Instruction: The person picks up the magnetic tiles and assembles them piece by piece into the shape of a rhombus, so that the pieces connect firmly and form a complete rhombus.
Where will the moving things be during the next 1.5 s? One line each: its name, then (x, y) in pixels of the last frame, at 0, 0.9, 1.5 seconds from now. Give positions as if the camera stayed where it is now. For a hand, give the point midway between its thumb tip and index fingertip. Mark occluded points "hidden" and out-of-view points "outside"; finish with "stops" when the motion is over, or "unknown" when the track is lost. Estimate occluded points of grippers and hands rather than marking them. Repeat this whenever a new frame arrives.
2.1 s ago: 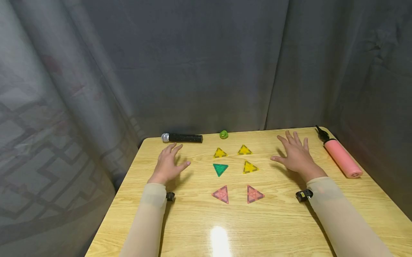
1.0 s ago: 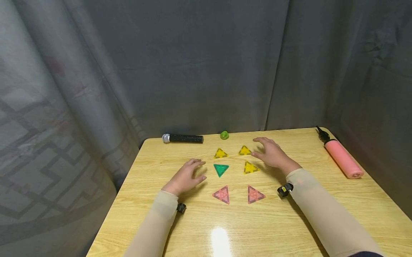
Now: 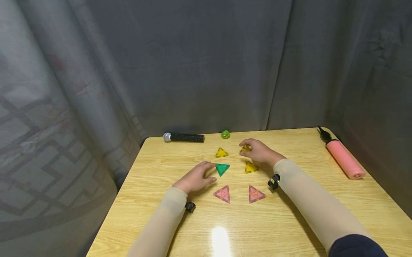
green triangular magnetic tile: (222, 168) (220, 168) (210, 165)
right hand: (243, 150) (237, 149) (234, 150)

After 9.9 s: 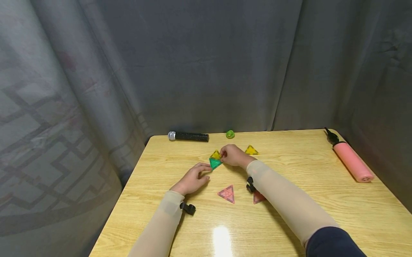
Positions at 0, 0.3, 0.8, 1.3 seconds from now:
green triangular magnetic tile: (215, 163) (218, 162) (223, 161) (228, 160)
yellow triangular magnetic tile: (216, 156) (219, 154) (225, 153) (230, 152)
right hand: (223, 161) (226, 159) (232, 158) (237, 157)

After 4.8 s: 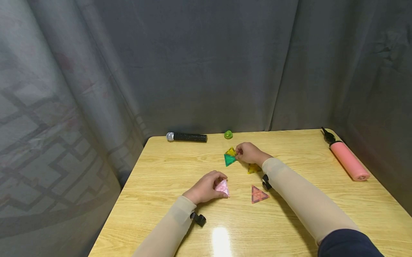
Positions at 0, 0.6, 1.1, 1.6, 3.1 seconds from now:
green triangular magnetic tile: (229, 159) (229, 159) (229, 159) (227, 160) (220, 164)
yellow triangular magnetic tile: (231, 152) (231, 152) (231, 152) (229, 153) (221, 157)
pink triangular magnetic tile: (223, 188) (222, 184) (222, 183) (218, 176) (205, 165)
left hand: (230, 189) (226, 182) (224, 178) (220, 173) (207, 165)
right hand: (239, 158) (239, 157) (239, 158) (237, 158) (229, 163)

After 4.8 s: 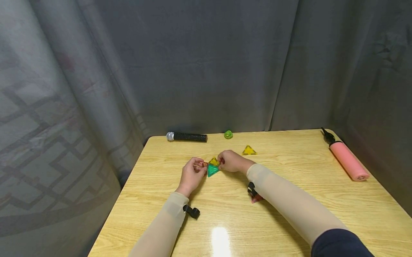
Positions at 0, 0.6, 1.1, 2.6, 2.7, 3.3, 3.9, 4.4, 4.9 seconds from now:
right hand: (222, 168) (222, 168) (221, 169) (221, 169) (221, 169) (220, 168) (222, 167) (227, 164) (235, 165)

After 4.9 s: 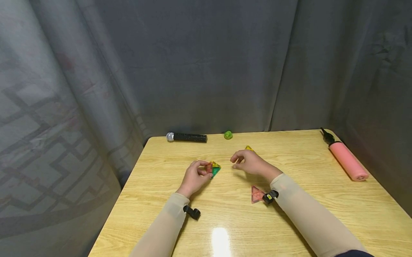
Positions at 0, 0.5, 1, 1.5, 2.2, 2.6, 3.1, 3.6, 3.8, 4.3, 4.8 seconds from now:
yellow triangular magnetic tile: (251, 170) (251, 170) (251, 170) (252, 168) (260, 165) (262, 164) (263, 164) stops
left hand: (212, 171) (212, 171) (211, 170) (211, 170) (210, 170) (210, 170) (210, 169) (209, 166) (210, 165) (220, 168) (237, 182)
right hand: (234, 166) (247, 167) (252, 169) (252, 170) (259, 166) (262, 164) (263, 164) (266, 159) (266, 158) (268, 156) (270, 156)

